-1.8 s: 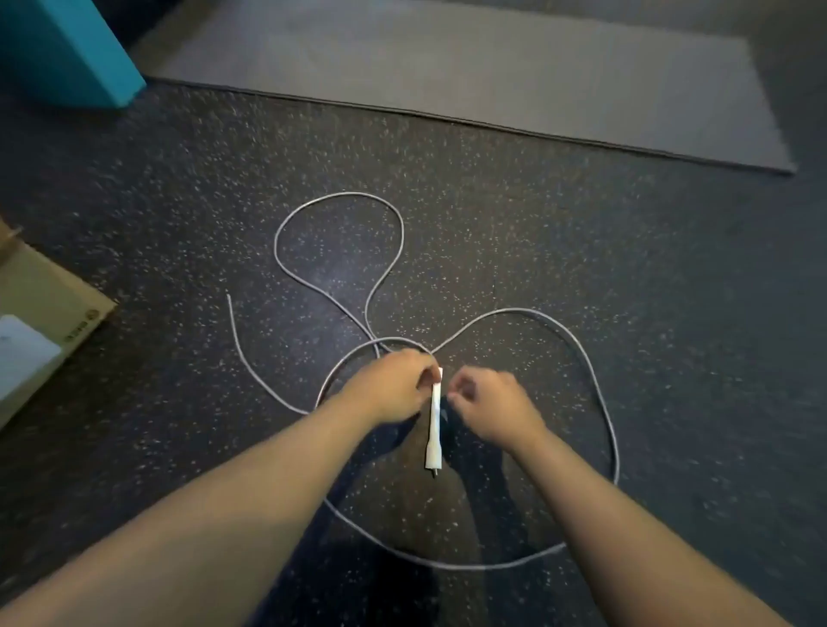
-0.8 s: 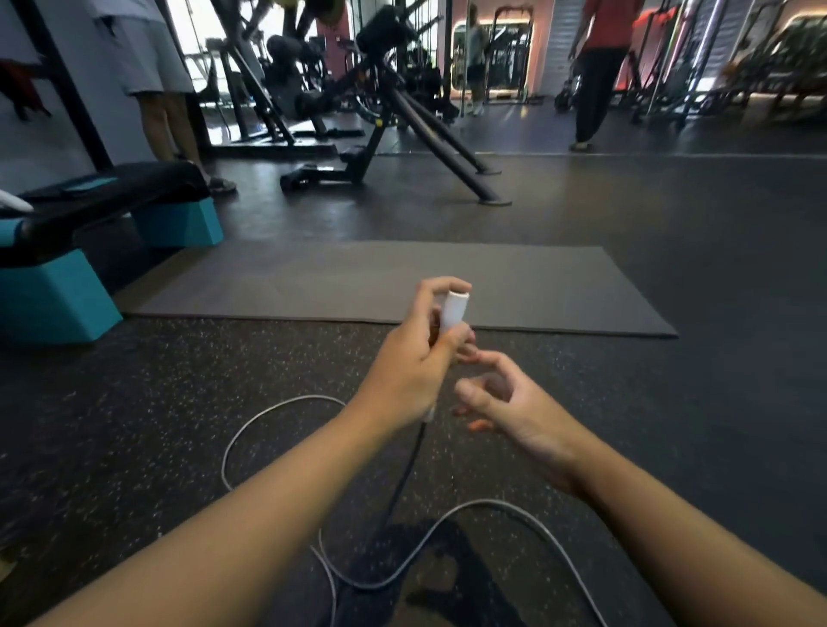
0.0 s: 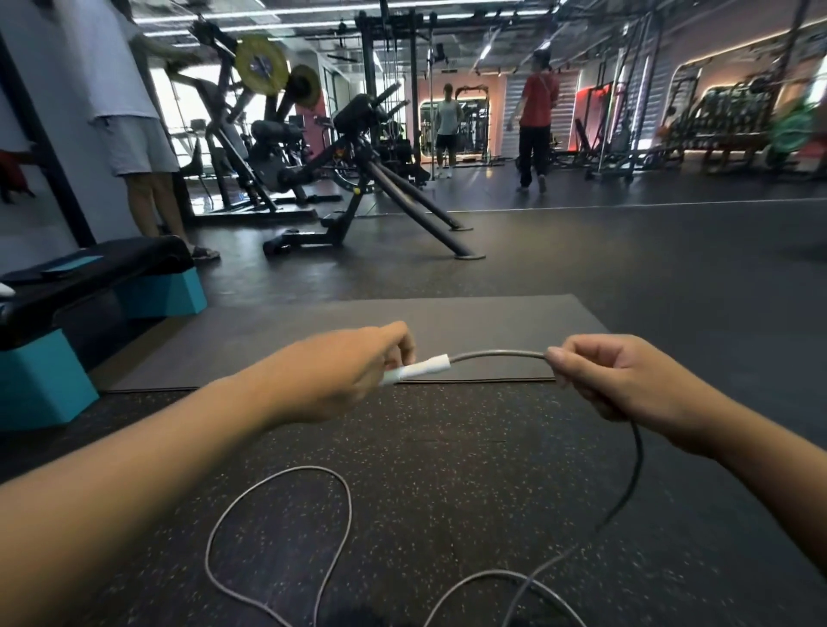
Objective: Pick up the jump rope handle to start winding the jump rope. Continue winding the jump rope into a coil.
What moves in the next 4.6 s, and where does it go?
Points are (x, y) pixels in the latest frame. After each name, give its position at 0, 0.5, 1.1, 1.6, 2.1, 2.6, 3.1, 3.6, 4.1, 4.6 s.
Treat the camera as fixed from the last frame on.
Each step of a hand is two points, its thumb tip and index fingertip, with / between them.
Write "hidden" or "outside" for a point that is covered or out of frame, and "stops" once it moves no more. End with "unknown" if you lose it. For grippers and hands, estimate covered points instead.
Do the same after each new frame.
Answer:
grey jump rope with white handle: (416, 370) (467, 365) (432, 329) (504, 329) (443, 366) (448, 299) (454, 322) (505, 312) (462, 274) (483, 258)
left hand: (403, 353)/(418, 355) (453, 364)/(453, 380) (355, 247)/(382, 247) (525, 341)/(510, 328) (471, 267)/(478, 297) (364, 249)/(400, 260) (509, 245)/(498, 290) (530, 281)/(502, 328) (421, 152)/(455, 195) (431, 209)/(463, 237)
right hand: (549, 352)/(568, 389) (550, 354)/(570, 385) (464, 363)/(450, 385) (487, 364)/(496, 376) (543, 311)/(549, 346) (502, 334)/(480, 361) (512, 327)/(512, 353) (530, 316)/(538, 346) (560, 280)/(506, 299) (516, 275)/(511, 264)

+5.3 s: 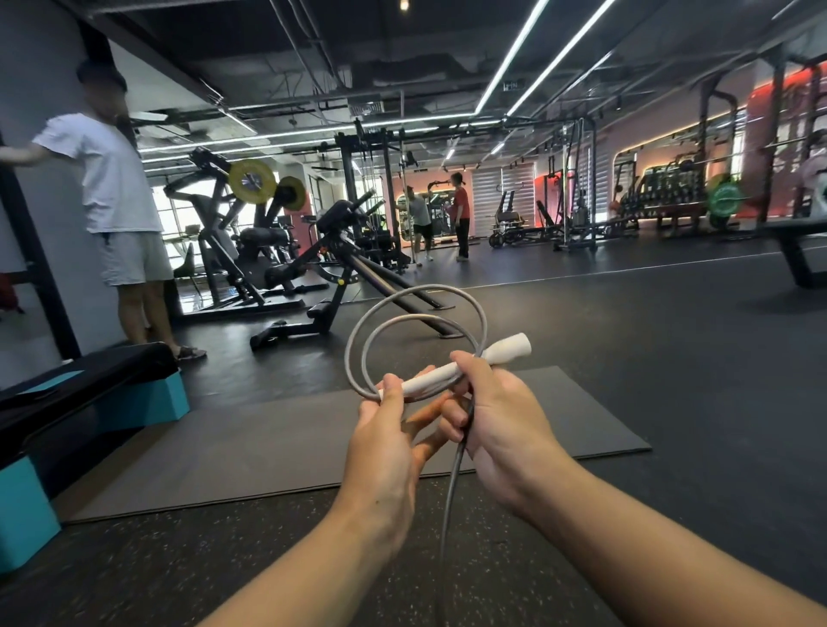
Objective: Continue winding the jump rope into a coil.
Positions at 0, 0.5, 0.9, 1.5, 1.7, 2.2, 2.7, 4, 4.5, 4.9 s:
grey jump rope with white handle: (433, 375) (454, 395) (476, 413) (425, 334) (441, 322) (442, 320) (422, 337) (426, 441) (470, 464) (436, 421)
left hand: (396, 379)/(419, 383) (444, 357)/(503, 278) (448, 381)/(438, 383) (404, 319)/(388, 354) (418, 320)/(418, 346) (426, 333)/(422, 328) (404, 325)/(409, 334) (515, 363)/(464, 374) (506, 340)/(509, 383) (444, 301)/(451, 357)
right hand: (455, 353)/(451, 374) (433, 357)/(444, 368) (443, 373)/(453, 382) (535, 311)/(532, 372) (490, 347)/(456, 370) (471, 345)/(458, 369) (466, 349)/(449, 375) (461, 382)/(459, 382) (465, 381)/(481, 334) (503, 333)/(504, 361)

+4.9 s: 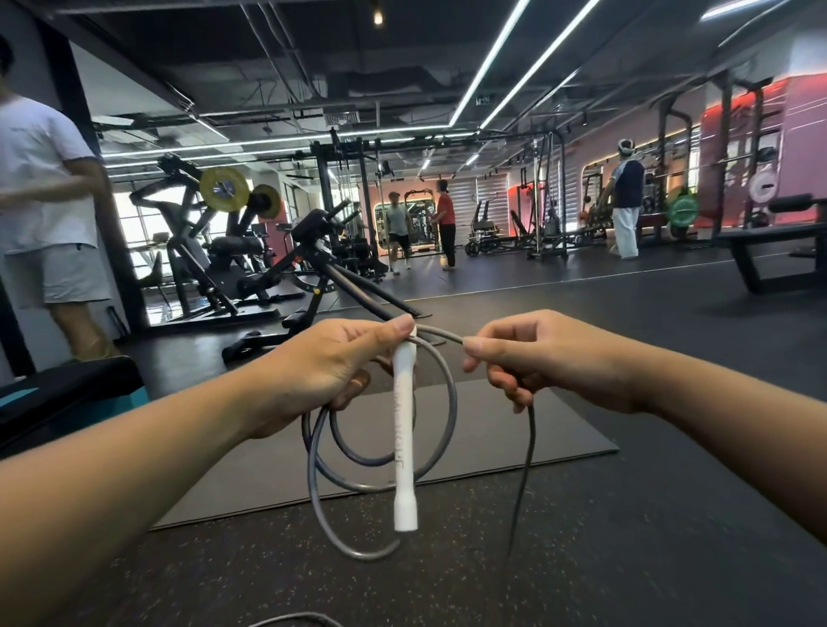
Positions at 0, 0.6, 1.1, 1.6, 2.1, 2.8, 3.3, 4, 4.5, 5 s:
grey jump rope with white handle: (401, 433) (403, 323) (388, 333) (417, 342) (406, 408) (395, 328) (407, 283) (396, 371) (421, 393) (417, 403)
left hand: (407, 315)/(416, 369) (335, 253)/(368, 288) (325, 286)/(350, 309) (403, 355)/(350, 280) (469, 344)/(444, 382) (360, 249)/(358, 308) (360, 266)/(379, 296) (421, 346)/(420, 294) (461, 339)/(446, 351) (486, 358)/(450, 369)
right hand: (464, 345)/(468, 372) (468, 369)/(426, 398) (449, 319)/(419, 361) (459, 323)/(463, 359) (434, 359)/(446, 393) (500, 349)/(491, 384) (416, 336)/(413, 344) (445, 369)/(447, 374) (456, 376)/(459, 348) (442, 390)/(442, 282)

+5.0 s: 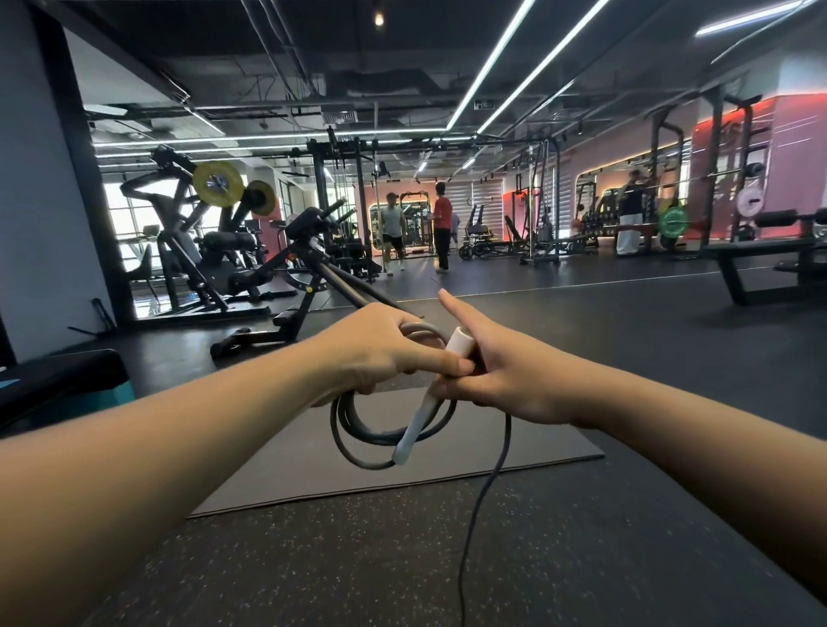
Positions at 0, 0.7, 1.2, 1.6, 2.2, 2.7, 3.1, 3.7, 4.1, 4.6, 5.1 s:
grey jump rope with white handle: (407, 403) (413, 313) (420, 328) (446, 345) (442, 418) (388, 311) (430, 290) (416, 309) (425, 371) (433, 406) (423, 398)
left hand: (476, 360)/(441, 370) (361, 234)/(363, 276) (364, 276)/(380, 297) (406, 290)/(364, 286) (489, 373)/(462, 398) (373, 246)/(361, 291) (393, 242)/(397, 283) (395, 290)/(397, 309) (492, 304)/(469, 289) (502, 334)/(486, 346) (491, 335)/(489, 333)
right hand: (432, 391)/(435, 284) (475, 343)/(438, 351) (479, 315)/(446, 341) (490, 313)/(473, 339) (464, 341)/(471, 376) (510, 323)/(526, 368) (449, 319)/(431, 344) (460, 312)/(459, 339) (461, 332)/(466, 347) (473, 383)/(476, 302) (476, 365)/(473, 304)

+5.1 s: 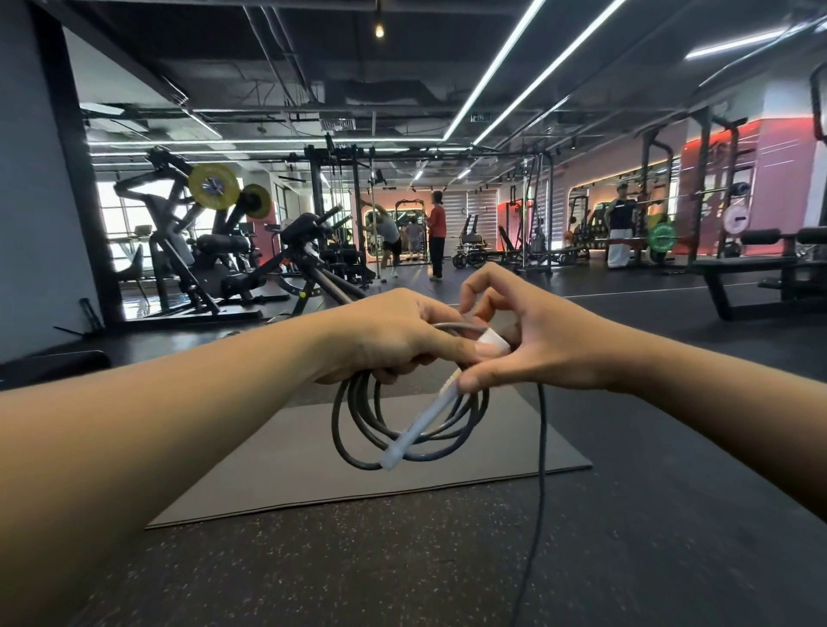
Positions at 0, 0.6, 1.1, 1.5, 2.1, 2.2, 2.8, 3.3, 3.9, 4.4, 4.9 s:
grey jump rope with white handle: (416, 407) (430, 316) (435, 341) (404, 398) (392, 414) (385, 407) (421, 289) (414, 297) (419, 350) (426, 394) (437, 438)
left hand: (482, 348)/(480, 345) (385, 246)/(388, 276) (401, 301)/(383, 308) (453, 356)/(449, 308) (433, 370)/(405, 390) (422, 368)/(406, 374) (391, 253)/(393, 280) (368, 268)/(389, 285) (432, 263)/(389, 210) (481, 325)/(454, 341) (493, 358)/(472, 371)
right hand: (467, 377)/(466, 317) (458, 333)/(441, 361) (468, 322)/(469, 356) (418, 356)/(425, 376) (434, 373)/(433, 372) (444, 347)/(447, 360) (443, 313)/(428, 326) (431, 333)/(422, 342) (461, 325)/(466, 328) (447, 364)/(463, 311) (437, 389)/(441, 275)

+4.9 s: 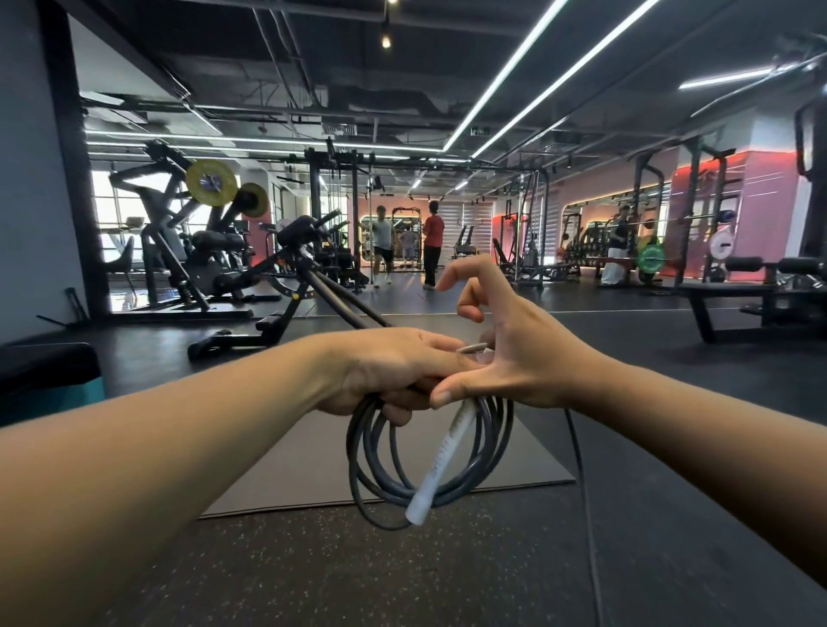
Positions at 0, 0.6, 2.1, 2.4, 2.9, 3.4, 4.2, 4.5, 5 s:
grey jump rope with white handle: (433, 446) (430, 474) (434, 426) (431, 451) (386, 415) (447, 337) (421, 352) (426, 404) (435, 432)
left hand: (489, 372)/(468, 384) (464, 399)/(465, 389) (450, 386)/(432, 286) (455, 446)/(455, 418) (422, 347)/(383, 380) (423, 296)/(414, 318) (403, 338)/(387, 342) (444, 385)/(439, 301) (477, 407)/(454, 395)
right hand: (434, 399)/(442, 291) (443, 326)/(459, 358) (449, 404)/(463, 424) (439, 423)/(460, 432) (518, 353)/(534, 392) (452, 352)/(445, 373) (459, 360)/(464, 372) (451, 369)/(450, 368) (461, 381)/(465, 341)

